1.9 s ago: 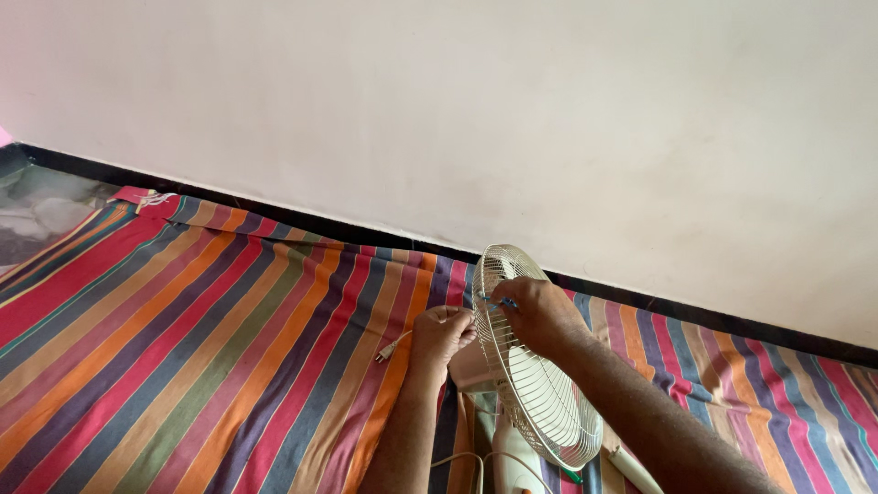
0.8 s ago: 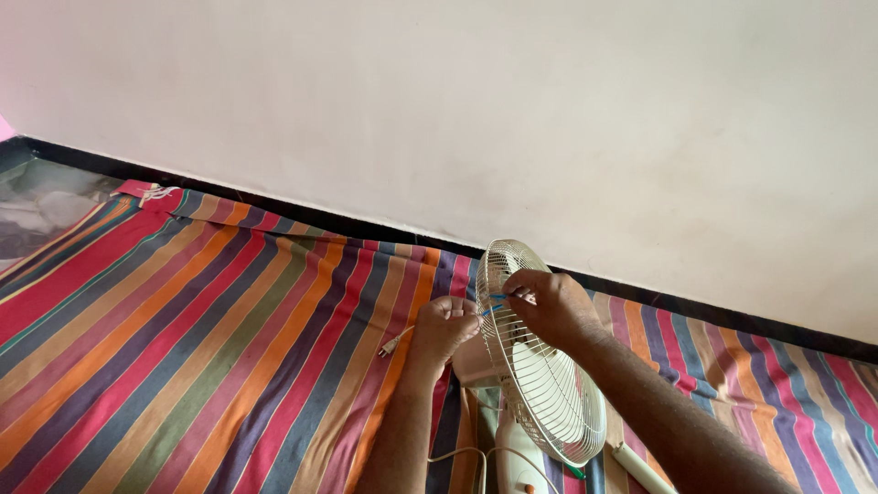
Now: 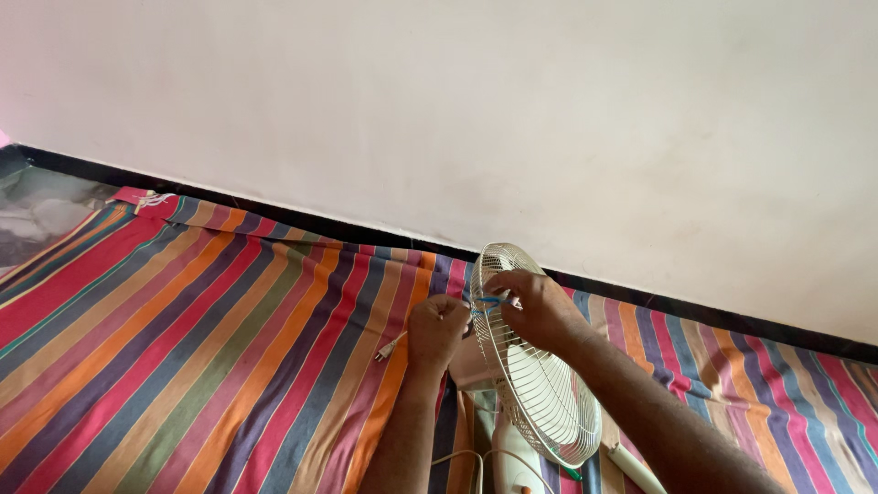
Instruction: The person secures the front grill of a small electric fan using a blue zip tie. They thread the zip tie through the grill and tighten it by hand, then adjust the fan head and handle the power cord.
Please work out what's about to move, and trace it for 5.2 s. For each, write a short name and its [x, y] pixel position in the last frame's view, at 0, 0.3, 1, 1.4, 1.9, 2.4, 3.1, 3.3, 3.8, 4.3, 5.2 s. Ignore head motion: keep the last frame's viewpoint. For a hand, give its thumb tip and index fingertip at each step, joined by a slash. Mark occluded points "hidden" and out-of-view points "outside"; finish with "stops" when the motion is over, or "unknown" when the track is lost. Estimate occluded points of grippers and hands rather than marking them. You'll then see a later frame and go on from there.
left hand: [467, 306]/[471, 309] [458, 306]/[463, 308] [485, 305]/[485, 297] [473, 286]/[483, 301] [474, 293]/[480, 290] [479, 311]/[477, 269] [477, 300]/[480, 295] [477, 302]/[477, 279] [486, 310]/[486, 283] [480, 306]/[483, 293] [479, 306]/[483, 301]
right hand: [505, 302]/[488, 288] [492, 302]/[481, 281] [489, 283]/[482, 279] [487, 307]/[489, 290] [480, 307]/[479, 300] [486, 290]/[488, 283] [484, 296]/[483, 294] [487, 289]/[487, 287] [491, 288]/[494, 285] [491, 291]/[495, 282] [492, 303]/[494, 291]

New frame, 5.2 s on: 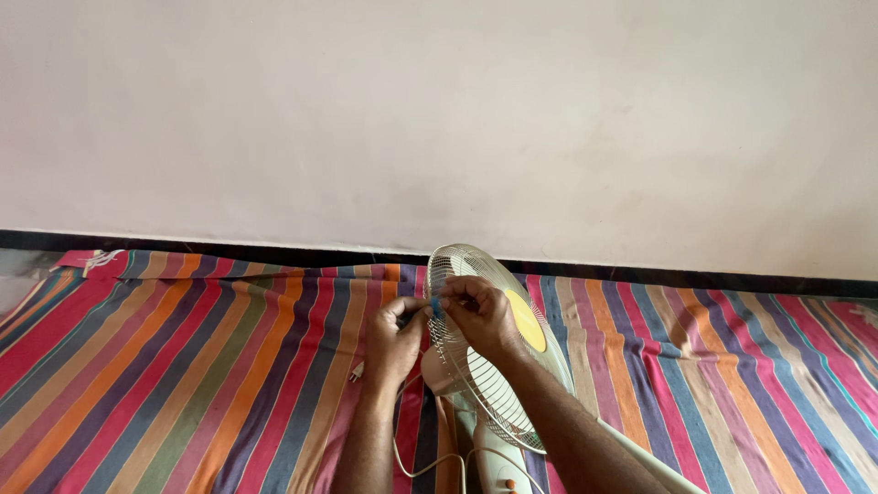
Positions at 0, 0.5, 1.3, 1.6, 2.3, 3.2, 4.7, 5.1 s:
blue zip tie: [434, 305] [441, 302] [434, 305] [431, 308] [433, 311] [428, 311] [440, 309] [489, 320]
left hand: [429, 307]/[433, 301] [422, 306]/[428, 296] [428, 311]/[430, 291] [427, 306]/[427, 288] [417, 312]/[423, 302] [413, 320]/[422, 309] [415, 311]/[421, 306] [456, 324]/[410, 296]
right hand: [443, 302]/[444, 289] [444, 312]/[443, 302] [440, 307]/[442, 299] [443, 307]/[446, 300] [447, 301]/[450, 296] [451, 297]/[452, 293] [454, 297]/[454, 289] [464, 305]/[464, 288]

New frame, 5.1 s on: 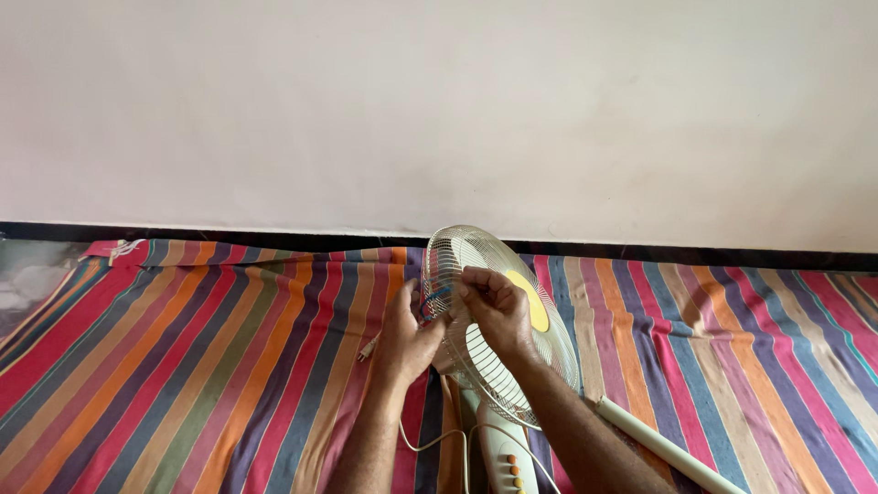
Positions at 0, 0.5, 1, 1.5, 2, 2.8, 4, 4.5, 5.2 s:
white electric fan with wire grill: [497, 331] [501, 329] [497, 325] [489, 327] [465, 323] [466, 329] [479, 334] [469, 332] [468, 328]
left hand: [455, 307]/[412, 280] [509, 356]/[438, 312] [503, 358]/[445, 314] [476, 354]/[433, 317] [411, 347]/[399, 316] [379, 351]/[379, 329] [381, 321]/[352, 308] [374, 322]/[357, 304] [392, 330]/[378, 331]
right hand: [465, 289]/[465, 272] [515, 345]/[515, 321] [566, 362]/[554, 378] [570, 365]/[553, 385] [560, 360]/[543, 375] [551, 369]/[547, 380] [569, 349]/[589, 334] [562, 345]/[582, 332] [559, 343]/[565, 345]

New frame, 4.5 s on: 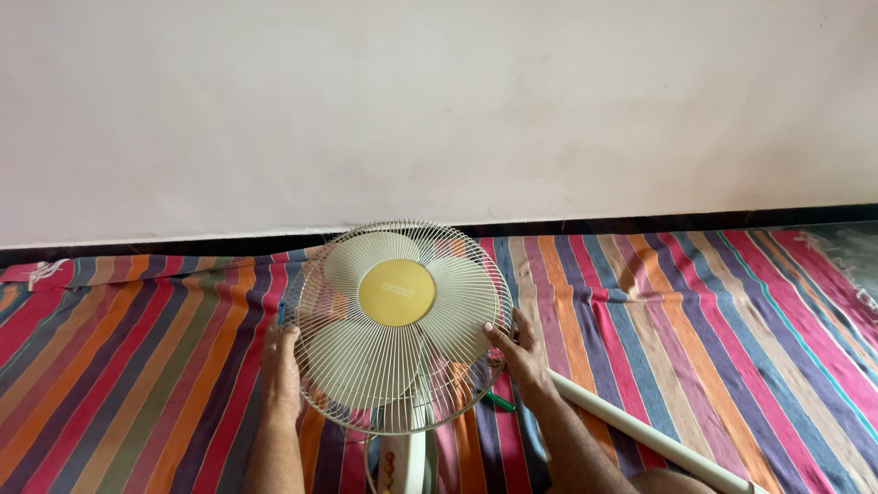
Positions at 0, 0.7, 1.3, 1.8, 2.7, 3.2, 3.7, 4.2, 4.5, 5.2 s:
left hand: [296, 329]/[283, 312] [315, 335]/[308, 336] [309, 339]/[284, 350] [339, 349]/[283, 351] [364, 367]/[301, 376] [396, 378]/[384, 370] [384, 380]/[369, 373] [301, 337]/[298, 339] [288, 337]/[286, 336] [293, 336]/[270, 344]
right hand: [488, 328]/[512, 311] [485, 326]/[498, 327] [478, 322]/[514, 314] [475, 331]/[507, 316] [467, 335]/[484, 328] [453, 349]/[465, 339] [476, 324]/[482, 318] [492, 308]/[497, 301] [502, 304]/[491, 304] [491, 312]/[498, 308]

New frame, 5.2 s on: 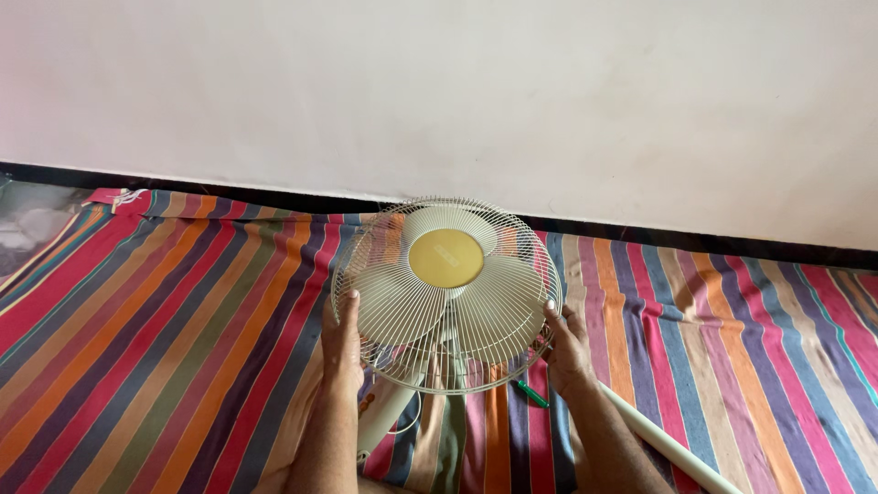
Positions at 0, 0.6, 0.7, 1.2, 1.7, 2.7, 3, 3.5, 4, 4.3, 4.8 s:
white electric fan with wire grill: [447, 295] [452, 291] [451, 291] [457, 287] [462, 268] [453, 270] stops
green-handled screwdriver: [528, 392] [528, 392] [528, 392] [528, 392] [528, 392] [528, 392] [532, 399] [518, 369] stops
white fan stand pole: [663, 442] [663, 442] [663, 442] [663, 442] [663, 442] [663, 442] [663, 442] [707, 486] [646, 429] [611, 372] [640, 379]
left hand: [353, 294]/[326, 297] [401, 329]/[364, 331] [414, 334]/[404, 330] [417, 334]/[395, 322] [408, 317]/[395, 299] [422, 330]/[403, 317] stops
right hand: [550, 306]/[554, 304] [536, 314]/[546, 307] [535, 315]/[543, 309] [530, 323]/[524, 320] [529, 321]/[528, 312] [579, 421]/[590, 403] [549, 438]/[556, 424] [593, 399]/[609, 377] [574, 397]/[561, 375] [558, 393]/[545, 376] [538, 354]/[537, 343]

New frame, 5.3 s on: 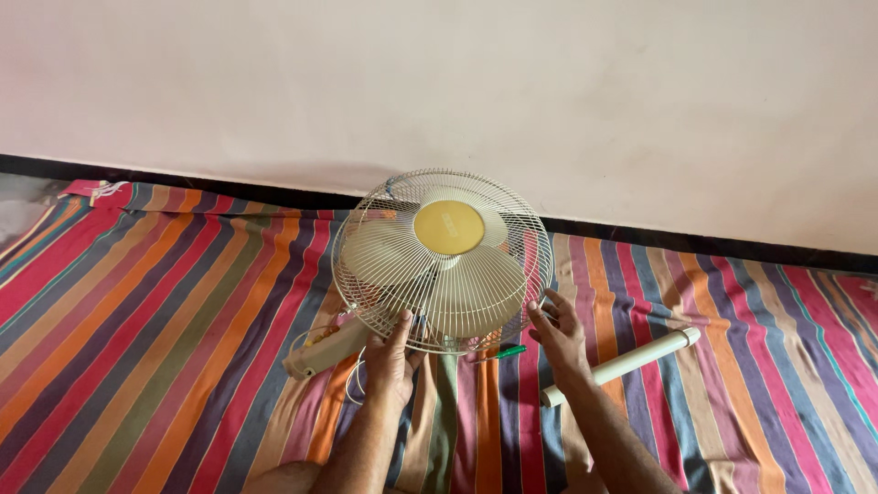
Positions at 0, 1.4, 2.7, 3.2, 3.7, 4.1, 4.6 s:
left hand: [407, 316]/[396, 310] [362, 322]/[385, 312] [362, 329]/[387, 317] [362, 328]/[385, 318] [363, 330]/[385, 320] [366, 331]/[389, 322] [363, 325]/[330, 314]
right hand: [532, 304]/[545, 291] [519, 322]/[537, 312] [538, 324]/[536, 323] [538, 330]/[543, 320] [533, 331]/[534, 329] stops

